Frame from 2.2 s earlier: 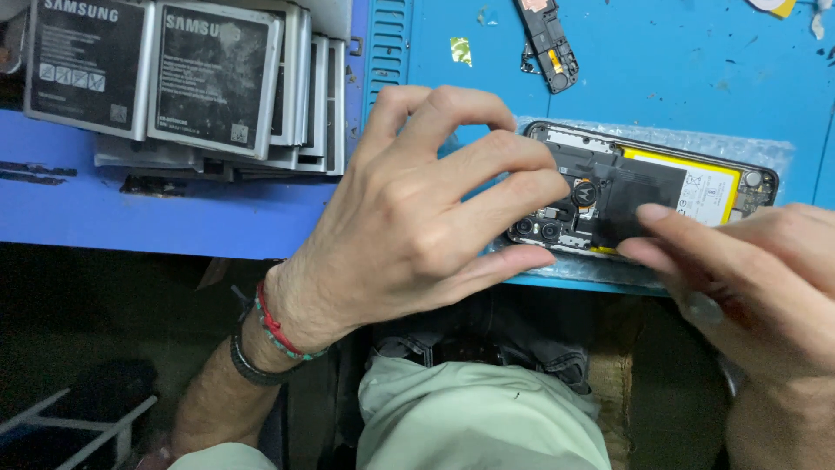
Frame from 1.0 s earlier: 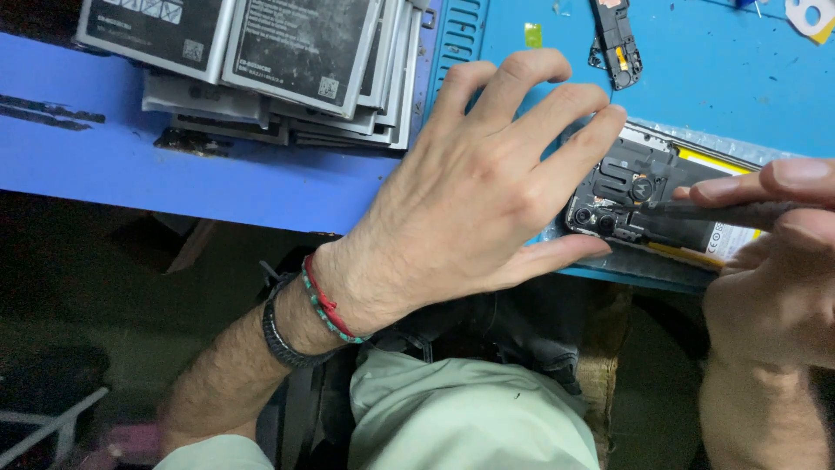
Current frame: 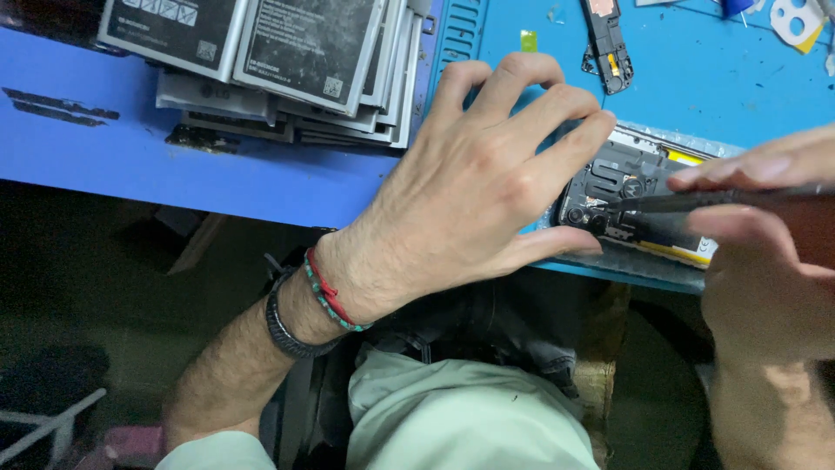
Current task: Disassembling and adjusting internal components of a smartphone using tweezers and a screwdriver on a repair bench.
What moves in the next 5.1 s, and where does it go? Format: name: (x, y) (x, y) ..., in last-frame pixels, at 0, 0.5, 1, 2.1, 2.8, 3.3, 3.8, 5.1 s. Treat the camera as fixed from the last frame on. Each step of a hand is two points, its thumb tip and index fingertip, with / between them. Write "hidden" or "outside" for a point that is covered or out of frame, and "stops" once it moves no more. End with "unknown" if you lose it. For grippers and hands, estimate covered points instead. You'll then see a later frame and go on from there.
gray precision screwdriver: (718, 200) (729, 193) (732, 188) (731, 197) (744, 194) (736, 230) (776, 238) (772, 234)
left hand: (597, 253)/(597, 120) (595, 253)/(601, 120) (594, 253)/(605, 123) (596, 253)/(604, 120) (598, 253)/(607, 119) (621, 133)/(603, 188) (681, 160)/(622, 219) (593, 21)/(614, 44)
right hand: (715, 193)/(742, 168) (709, 182)/(818, 132) (799, 201)/outside (783, 184)/(777, 148) (827, 197)/(826, 140) (755, 236)/(738, 199) (764, 234)/(748, 206) (762, 234)/(751, 197)

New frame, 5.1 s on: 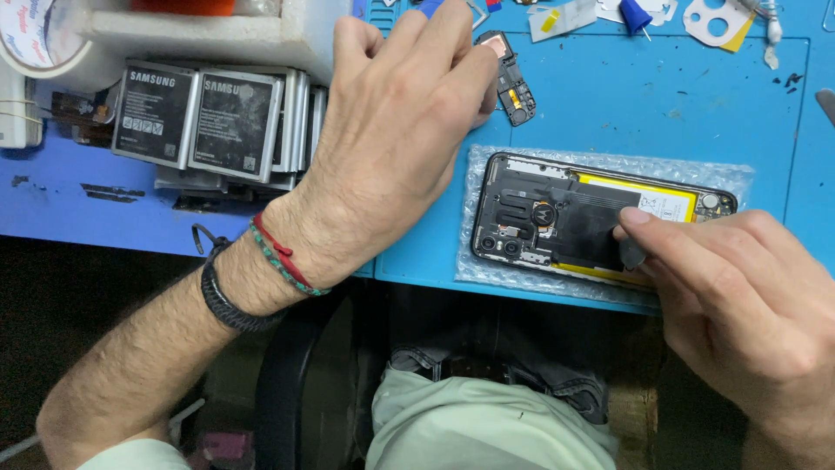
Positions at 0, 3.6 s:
gray precision screwdriver: (630, 249) (771, 241)
left hand: (448, 75)/(467, 92) (505, 276)/(499, 182)
right hand: (658, 247)/(636, 211) outside

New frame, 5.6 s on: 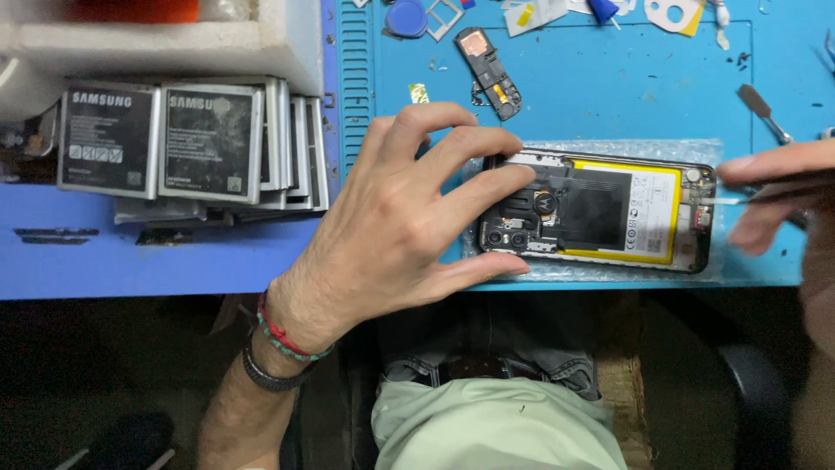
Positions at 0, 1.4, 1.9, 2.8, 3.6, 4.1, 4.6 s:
black curved tweezers: (789, 191) (628, 313) (626, 309) (705, 204) (653, 209) (646, 208) (644, 182)
left hand: (537, 266)/(520, 173) (538, 280)/(502, 150) (537, 277)/(505, 150) (543, 274)/(503, 169) (541, 280)/(505, 196) (537, 279)/(511, 189) (537, 273)/(522, 204)
right hand: outside/(743, 169) (612, 326)/(581, 260) (599, 304)/(570, 245) (667, 219)/(606, 165) (572, 229)/(580, 190) (569, 234)/(558, 196) (551, 232)/(565, 180)

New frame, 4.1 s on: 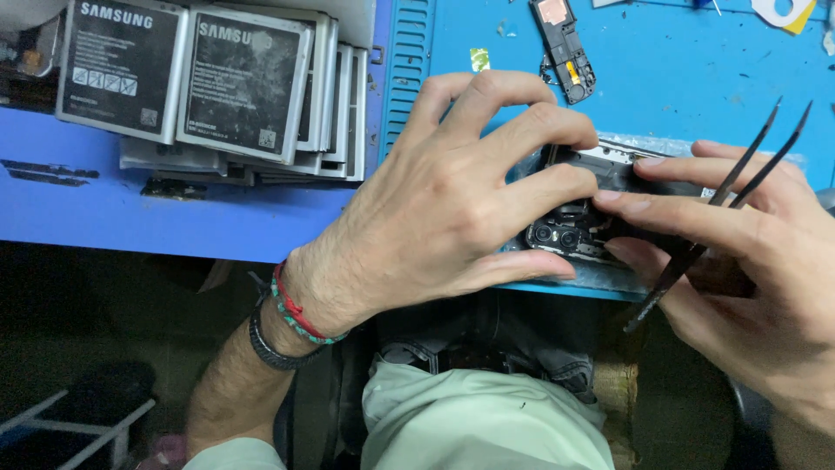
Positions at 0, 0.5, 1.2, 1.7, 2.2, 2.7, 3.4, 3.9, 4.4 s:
black curved tweezers: (711, 222) (718, 193) (739, 210) (726, 259) (712, 253) (751, 281) (699, 264) stops
round fingerprint sensor with black flex cable: (596, 213) hidden hidden (586, 233) (623, 215) (608, 208) stops
left hand: (581, 285)/(577, 185) (590, 280)/(589, 203) (584, 268)/(568, 198) (595, 229)/(527, 228) (583, 293)/(568, 111) (581, 283)/(549, 132) stops
right hand: (619, 240)/(616, 198) (602, 236)/(632, 180) (628, 230)/(625, 211) (638, 263)/(625, 257) (654, 227)/(697, 188) (785, 334)/(771, 282) (724, 288)/(712, 249) unknown

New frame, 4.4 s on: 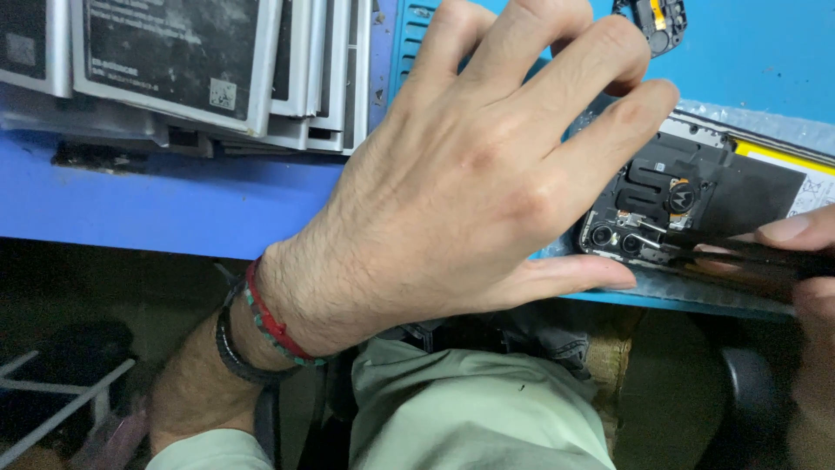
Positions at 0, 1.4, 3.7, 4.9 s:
black curved tweezers: (750, 255) (746, 260) (812, 102) (787, 149)
small silver metal bracket: (629, 219) (629, 219) (726, 37) (632, 41)
left hand: (628, 290)/(639, 94) (629, 291)/(641, 95) (698, 307)/(643, 204) (673, 286)/(580, 250)
right hand: (807, 278)/(776, 234) (751, 283)/(746, 247) (823, 173)/outside (782, 196)/(741, 125)

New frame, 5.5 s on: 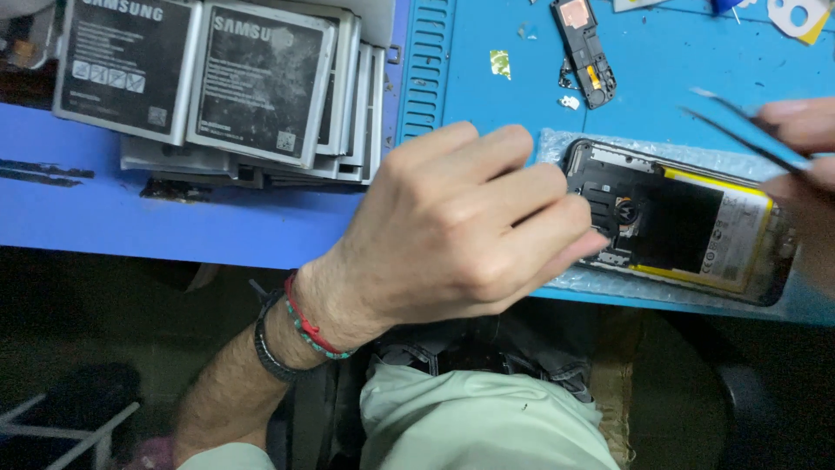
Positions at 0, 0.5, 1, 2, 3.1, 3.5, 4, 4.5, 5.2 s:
black curved tweezers: (770, 141) (794, 205) (817, 267) (674, 223) (766, 307) (736, 287) (711, 289) (699, 292) (700, 304)
left hand: (618, 222)/(531, 231) (611, 297)/(614, 147) (601, 288)/(612, 150) (591, 296)/(636, 97) (596, 292)/(598, 152) (600, 289)/(595, 149) (604, 296)/(592, 151) stops

